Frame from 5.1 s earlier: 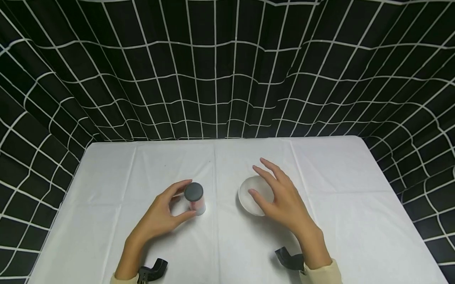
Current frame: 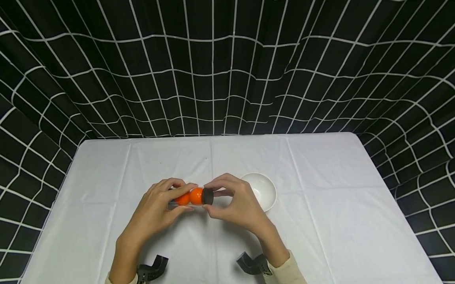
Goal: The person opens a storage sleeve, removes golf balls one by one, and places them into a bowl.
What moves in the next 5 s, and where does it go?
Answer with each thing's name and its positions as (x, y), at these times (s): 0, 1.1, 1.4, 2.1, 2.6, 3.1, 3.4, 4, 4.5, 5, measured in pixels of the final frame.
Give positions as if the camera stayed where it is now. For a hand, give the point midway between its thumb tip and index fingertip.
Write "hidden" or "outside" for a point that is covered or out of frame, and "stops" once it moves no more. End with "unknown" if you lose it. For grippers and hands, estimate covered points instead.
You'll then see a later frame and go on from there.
clear plastic tube: (186, 197) (185, 197) (184, 199) (180, 194) stops
dark gray round cap: (208, 196) (206, 195) (208, 198) (208, 191) (200, 198) (198, 204) (202, 206) stops
orange golf ball: (197, 196) (195, 195) (195, 197) (189, 191) stops
orange golf ball: (183, 198) (181, 198) (180, 199) (174, 195) stops
blue golf ball: (172, 203) (170, 203) (169, 204) (163, 201) (159, 200) (158, 199) (158, 200) hidden hidden hidden
left hand: (207, 194) (205, 192) (204, 194) (200, 189) (197, 187) stops
right hand: (216, 193) (215, 192) (217, 194) (218, 186) (210, 193) (209, 197) (211, 199) (216, 200) (215, 188) (217, 182)

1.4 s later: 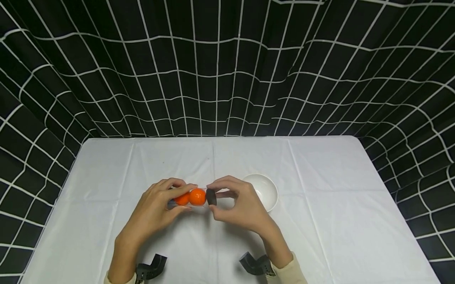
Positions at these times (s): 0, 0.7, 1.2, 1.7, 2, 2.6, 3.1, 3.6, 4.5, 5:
clear plastic tube: (187, 198) (183, 194) (179, 192) (179, 192) (178, 192) (179, 192) (180, 192) stops
dark gray round cap: (211, 197) (211, 190) (203, 197) (201, 204) (204, 205) (206, 207) stops
orange golf ball: (198, 196) (192, 190) (188, 189) (189, 190) (188, 190) (189, 190) (190, 189) (191, 190) (193, 189) (202, 189)
orange golf ball: (183, 198) (177, 194) (173, 193) (173, 193) (173, 193) (173, 194) (174, 193) (175, 193) (175, 189) (184, 189)
blue golf ball: (172, 204) (166, 200) (162, 199) (161, 198) (161, 198) hidden hidden hidden hidden (168, 187)
left hand: (206, 194) (203, 189) (199, 187) stops
right hand: (220, 194) (220, 186) (213, 193) (211, 197) (213, 199) (218, 200) (218, 188) (219, 183) (216, 184) (215, 185)

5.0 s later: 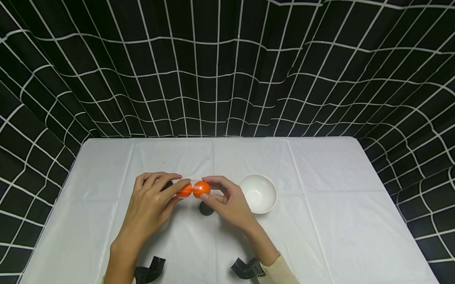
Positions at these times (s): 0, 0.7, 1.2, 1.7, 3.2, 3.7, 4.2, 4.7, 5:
orange golf ball: (201, 189) (208, 189) (226, 184) (246, 183) (254, 191) stops
right hand: (214, 185) (220, 184) (235, 182) (253, 180) (259, 181) (255, 179) (245, 180) (234, 183) (229, 185)

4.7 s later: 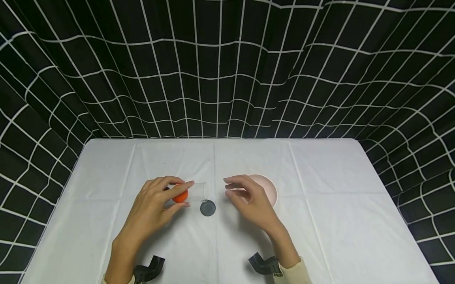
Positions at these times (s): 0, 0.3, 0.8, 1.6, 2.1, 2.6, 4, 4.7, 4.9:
orange golf ball: (180, 193) (179, 193) (179, 193) (179, 193) (186, 192) (208, 193) (230, 185) (249, 181) (253, 181)
blue golf ball: hidden hidden hidden hidden (172, 190) (191, 193) hidden hidden hidden
right hand: (235, 184) (230, 186) (224, 188) (219, 189) (219, 189) (219, 188) (240, 182) (256, 178) (258, 178)

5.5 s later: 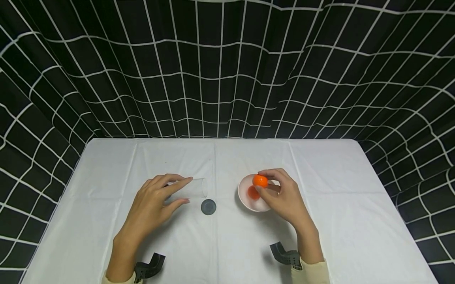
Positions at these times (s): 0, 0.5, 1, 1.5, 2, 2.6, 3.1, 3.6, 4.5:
orange golf ball: (260, 182) (264, 185) (261, 199) stops
blue golf ball: hidden hidden hidden hidden (167, 186) (175, 187) (208, 190) (214, 188) (243, 175)
right hand: (264, 178) (269, 181) (270, 178) (257, 179) (237, 183) (222, 187) (222, 187) (227, 184) (253, 172)

